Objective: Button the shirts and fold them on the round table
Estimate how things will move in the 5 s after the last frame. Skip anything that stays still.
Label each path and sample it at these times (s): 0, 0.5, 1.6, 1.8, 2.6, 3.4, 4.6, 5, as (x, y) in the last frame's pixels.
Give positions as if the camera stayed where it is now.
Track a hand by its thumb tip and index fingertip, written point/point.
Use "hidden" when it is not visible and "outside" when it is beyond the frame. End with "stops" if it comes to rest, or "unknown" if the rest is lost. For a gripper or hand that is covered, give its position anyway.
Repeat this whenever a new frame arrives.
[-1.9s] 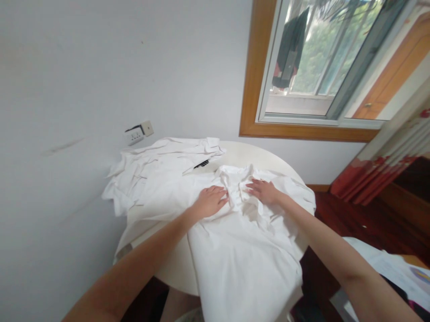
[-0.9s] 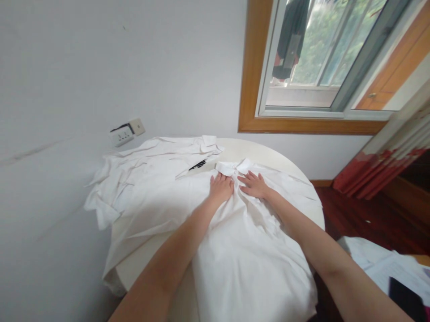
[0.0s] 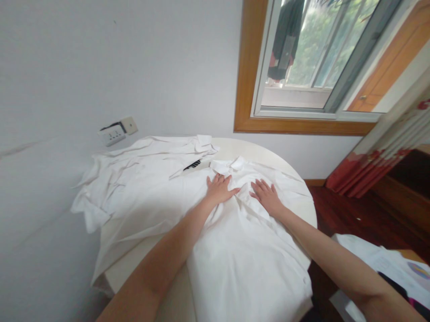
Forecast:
left hand: (240, 189)/(231, 176) (238, 191)/(230, 177) (243, 203)/(233, 185) (243, 198)/(234, 184) (194, 178)/(188, 180) (226, 178)/(232, 173) (223, 172)/(222, 171) (224, 174)/(228, 166)
right hand: (252, 194)/(252, 184) (261, 191)/(256, 186) (263, 174)/(264, 168) (243, 183)/(245, 177) (238, 188)/(234, 182) (236, 186)/(233, 187) (238, 170)/(238, 169) (238, 172)/(235, 167)

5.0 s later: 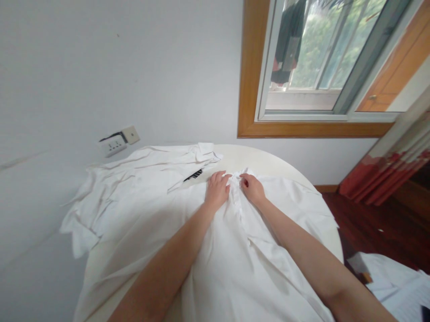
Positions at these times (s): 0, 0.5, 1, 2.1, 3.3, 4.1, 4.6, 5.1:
white collared button shirt: (242, 242) (243, 243) (242, 246) (240, 257) (237, 254) stops
left hand: (228, 185)/(232, 176) (231, 185)/(233, 180) (230, 184)/(232, 182) (227, 197)/(230, 192) (228, 195)/(231, 191) (230, 193)/(230, 189) (232, 192)/(231, 190) (231, 189)/(231, 191)
right hand: (244, 183)/(240, 177) (244, 182)/(241, 180) (248, 179)/(249, 178) (238, 195)/(238, 196) (239, 194)/(237, 194) (235, 194)/(236, 191) (239, 192)/(237, 192) (239, 190)/(238, 191)

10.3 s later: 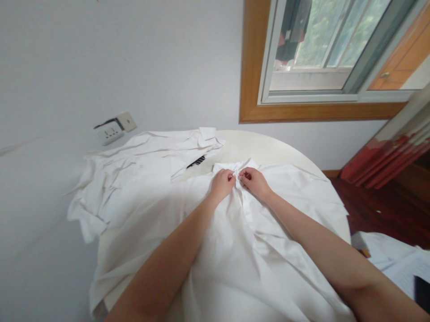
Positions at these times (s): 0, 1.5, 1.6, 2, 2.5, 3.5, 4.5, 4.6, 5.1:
white collared button shirt: (245, 234) (244, 232) (244, 231) (245, 232) (246, 235) (246, 234) (247, 234) (247, 231) (248, 225)
left hand: (232, 177)/(234, 179) (234, 175)/(237, 173) (234, 175)/(236, 173) (235, 174)/(237, 171) (236, 174)/(236, 173) (234, 173)/(235, 171) (231, 187)/(228, 176) (231, 185)/(228, 174) (231, 179)/(236, 176)
right hand: (242, 178)/(240, 178) (242, 174)/(239, 176) (240, 176)/(237, 177) (240, 176)/(238, 179) (243, 174)/(241, 174) (242, 177)/(239, 173) (247, 190)/(245, 178) (246, 187)/(244, 176) (244, 179)/(243, 171)

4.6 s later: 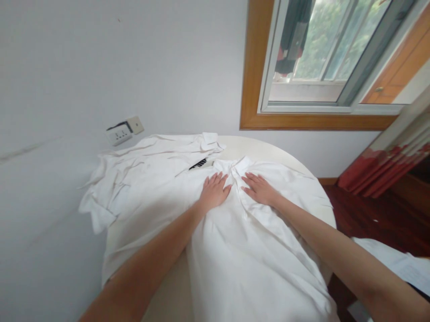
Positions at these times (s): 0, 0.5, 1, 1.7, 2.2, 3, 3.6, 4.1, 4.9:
white collared button shirt: (243, 229) (244, 224) (242, 223) stops
left hand: (230, 185)/(227, 175) (229, 180)/(234, 177) (232, 183)/(235, 181) (236, 182)/(235, 182) stops
right hand: (244, 188)/(242, 178) (242, 181)/(241, 173) (238, 186)/(241, 183) (243, 179)/(244, 185) (241, 182)/(239, 181) (240, 180)/(238, 183) (240, 181)/(239, 182) (238, 176)/(239, 181) (239, 177)/(239, 183)

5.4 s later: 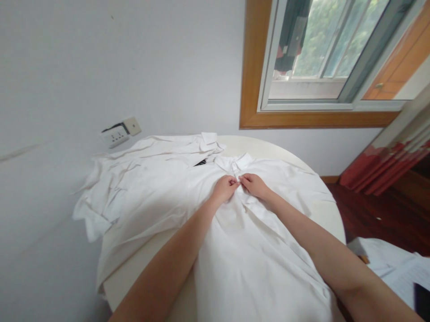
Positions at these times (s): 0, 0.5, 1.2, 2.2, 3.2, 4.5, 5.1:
white collared button shirt: (243, 225) (245, 229) (246, 231) (247, 230) (254, 243) (249, 241) (249, 238)
left hand: (238, 184)/(237, 184) (226, 177)/(227, 179) (228, 194)/(233, 183) (236, 194)/(236, 184) (221, 232)/(220, 224) (246, 211)/(240, 208) (250, 208)/(241, 214)
right hand: (240, 177)/(243, 187) (252, 175)/(250, 175) (256, 195)/(253, 179) (251, 193)/(247, 181) (285, 192)/(280, 185) (264, 215)/(257, 212) (254, 207)/(251, 208)

